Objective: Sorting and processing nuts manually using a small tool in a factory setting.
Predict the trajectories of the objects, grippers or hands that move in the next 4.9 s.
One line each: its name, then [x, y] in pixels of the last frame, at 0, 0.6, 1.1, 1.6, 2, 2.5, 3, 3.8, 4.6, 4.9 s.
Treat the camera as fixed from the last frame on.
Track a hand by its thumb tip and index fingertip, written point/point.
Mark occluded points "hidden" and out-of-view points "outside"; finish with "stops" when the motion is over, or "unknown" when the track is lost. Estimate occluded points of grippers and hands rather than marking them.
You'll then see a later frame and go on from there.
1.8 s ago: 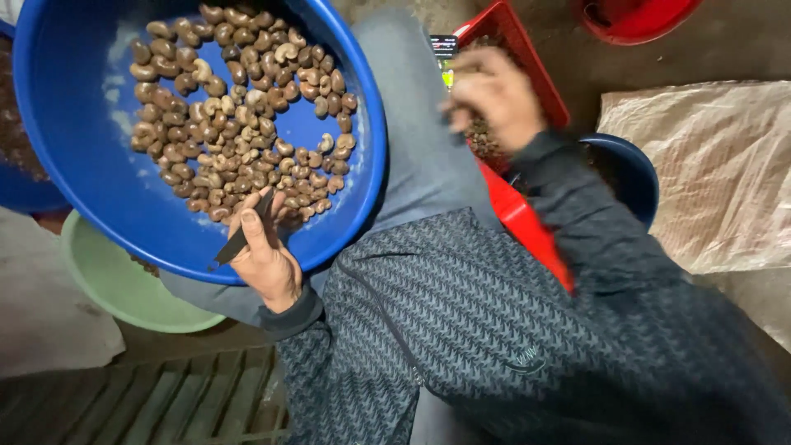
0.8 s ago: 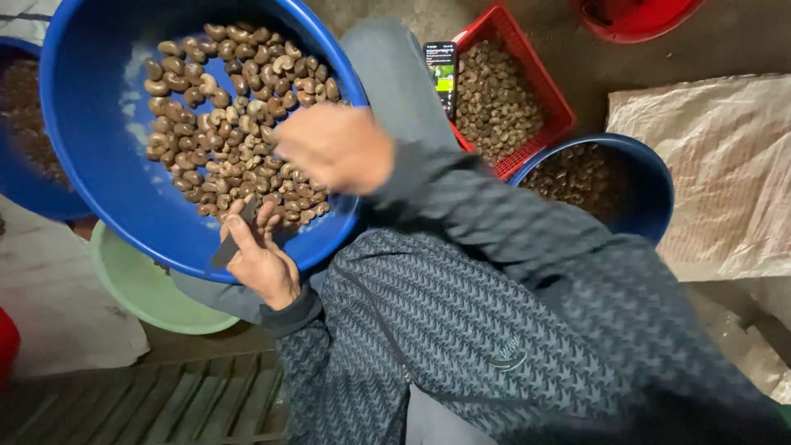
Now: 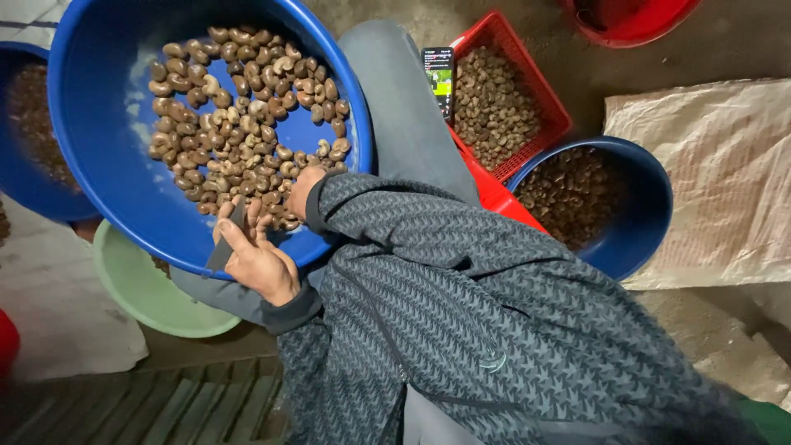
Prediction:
small dark knife: [227, 236] [230, 237] [253, 242] [259, 249] [251, 247] [258, 245] [256, 247] [252, 248] [260, 247] [259, 247]
handful of cashew nuts: hidden [263, 184] [282, 181] [278, 191] [278, 193] [280, 186] stops
left hand: [221, 221]/[230, 202] [222, 227]/[228, 201] [255, 221]/[263, 194] [268, 220]/[269, 198] [264, 220]/[265, 197] [271, 217]/[270, 194] [267, 218]/[268, 196] [262, 219]/[260, 197] [271, 218]/[269, 196] [272, 218]/[269, 196]
right hand: [302, 201]/[307, 202] [275, 187]/[263, 170] [284, 196]/[266, 169] [284, 198]/[263, 179] [285, 194]/[262, 177] [288, 195]/[266, 175] [291, 193]/[265, 180] [289, 190]/[266, 176] [292, 187]/[265, 172] [291, 184]/[264, 173]

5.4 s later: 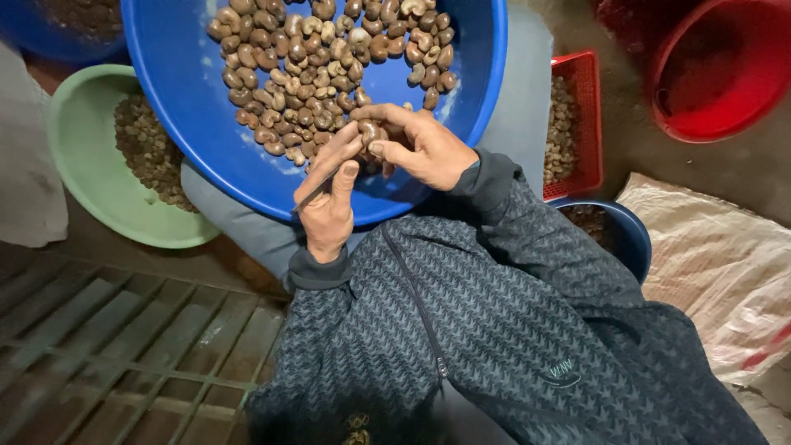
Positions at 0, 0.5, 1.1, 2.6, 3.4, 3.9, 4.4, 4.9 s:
small dark knife: [320, 187] [315, 182] [316, 168] [308, 164] [309, 185] [313, 187] stops
handful of cashew nuts: [370, 132] [369, 135] [547, 103] hidden hidden hidden hidden hidden
handful of cashew nuts: hidden hidden hidden [372, 112] [354, 125] [358, 128] stops
left hand: [347, 162]/[354, 139] [339, 159]/[347, 136] [336, 156]/[342, 139] [326, 149]/[328, 128] [337, 158]/[339, 135] [346, 165]/[350, 145] [334, 160]/[341, 136] [337, 164]/[347, 140]
right hand: [374, 143]/[354, 109] [374, 144]/[353, 112] [532, 115]/[544, 77] [384, 113]/[377, 91] [366, 134]/[354, 104] [374, 137]/[360, 115] stops

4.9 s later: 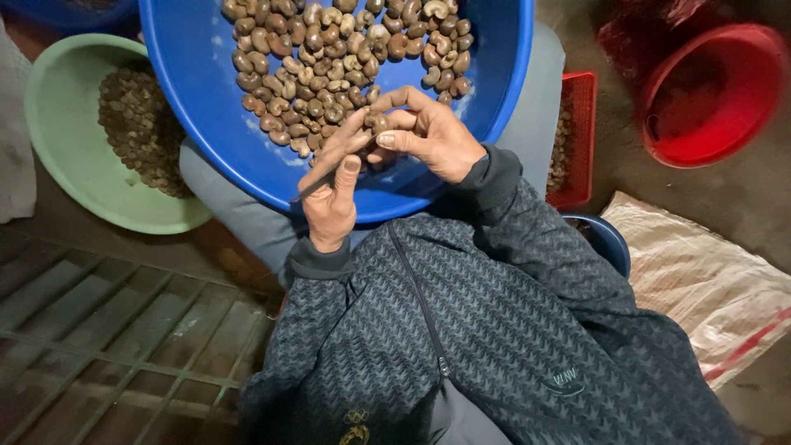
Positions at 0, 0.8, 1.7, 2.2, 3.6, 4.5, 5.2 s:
right hand: [385, 136]/[377, 104] [378, 144]/[372, 116] [377, 140]/[371, 112] [377, 139]/[370, 108] [387, 130]/[368, 107] [393, 115]/[374, 119] [393, 114]/[377, 120]

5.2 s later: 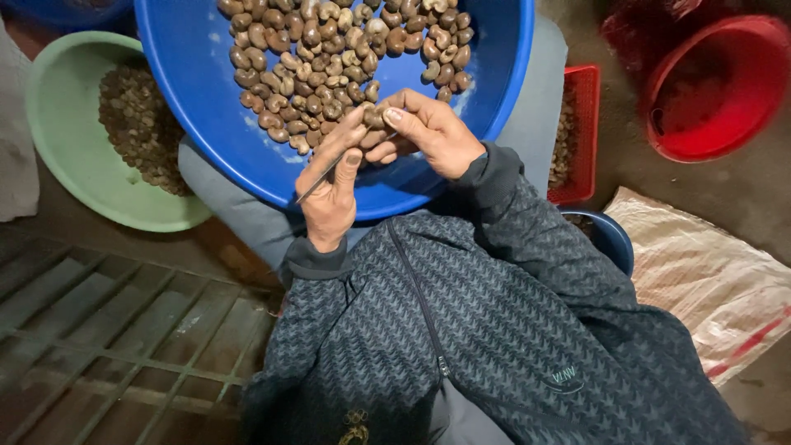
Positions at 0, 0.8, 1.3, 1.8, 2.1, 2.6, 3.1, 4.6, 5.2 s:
small dark knife: [321, 179] [316, 167] [318, 166] [317, 156] [319, 158] [323, 154] [336, 154] [350, 147] [353, 148]
handful of cashew nuts: [374, 117] [369, 119] [371, 120] [388, 114] [542, 98] hidden hidden hidden hidden
left hand: [352, 150]/[360, 126] [342, 147]/[357, 127] [345, 145]/[359, 124] [338, 140]/[348, 121] [341, 146]/[348, 129] [347, 139]/[353, 128] [360, 138]/[361, 127] [373, 135]/[374, 127] [376, 136]/[376, 129]
right hand: [391, 111]/[376, 117] [383, 126]/[380, 118] [382, 132]/[378, 116] [383, 123]/[384, 99] [525, 99]/[530, 82] [558, 171]/[561, 175] [551, 156]/[556, 153] [520, 122]/[557, 85] [517, 122]/[546, 82]

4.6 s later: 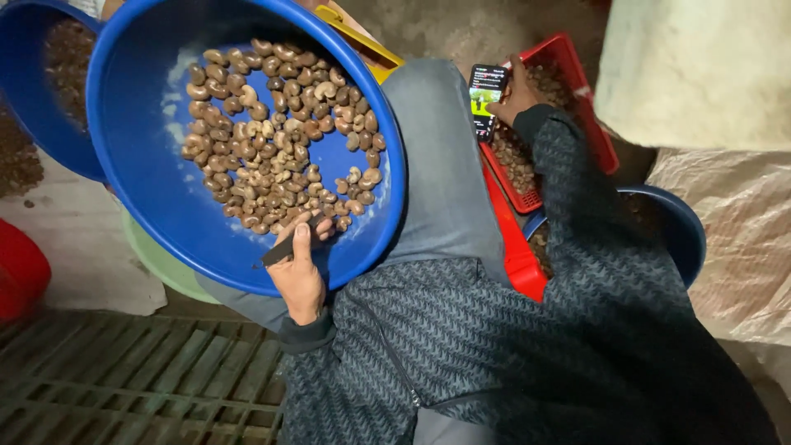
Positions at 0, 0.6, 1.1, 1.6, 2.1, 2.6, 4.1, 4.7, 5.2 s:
small dark knife: [288, 245] [293, 242] [293, 242] [293, 243] [289, 243] [284, 245] [245, 255] [258, 254] [254, 260]
left hand: [302, 228]/[308, 215] [307, 226]/[313, 213] [307, 226]/[312, 215] [306, 226]/[312, 214] [306, 228]/[310, 215] [299, 230]/[305, 215] [246, 243]/[251, 223] [264, 243]/[272, 221] [263, 244]/[270, 224]
right hand: [493, 109]/[518, 55] [490, 110]/[505, 56] [502, 97]/[500, 65] [509, 93]/[500, 64] [513, 86]/[513, 58] [502, 77]/[501, 55] [294, 155]/[277, 134] [302, 218]/[280, 181] [303, 225]/[282, 203]

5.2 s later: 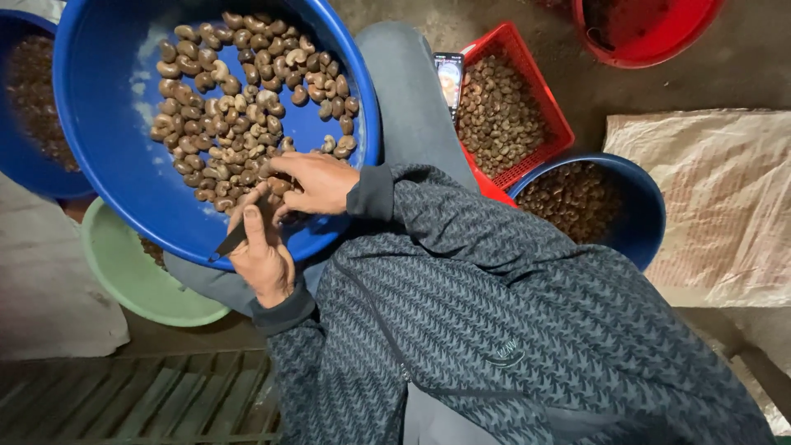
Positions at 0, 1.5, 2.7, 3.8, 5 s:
small dark knife: [242, 227] [241, 228] [228, 238] [225, 237] [252, 223]
handful of cashew nuts: [278, 187] [267, 178] [261, 187] [262, 183] hidden
left hand: [252, 209]/[258, 191] [247, 211]/[245, 192] [235, 220]/[236, 198] [230, 216]/[232, 197] [261, 209]/[262, 196]
right hand: [291, 190]/[269, 171] [282, 171]/[257, 162] [274, 183]/[248, 171] [278, 179]/[252, 172] [514, 102]/[521, 88]

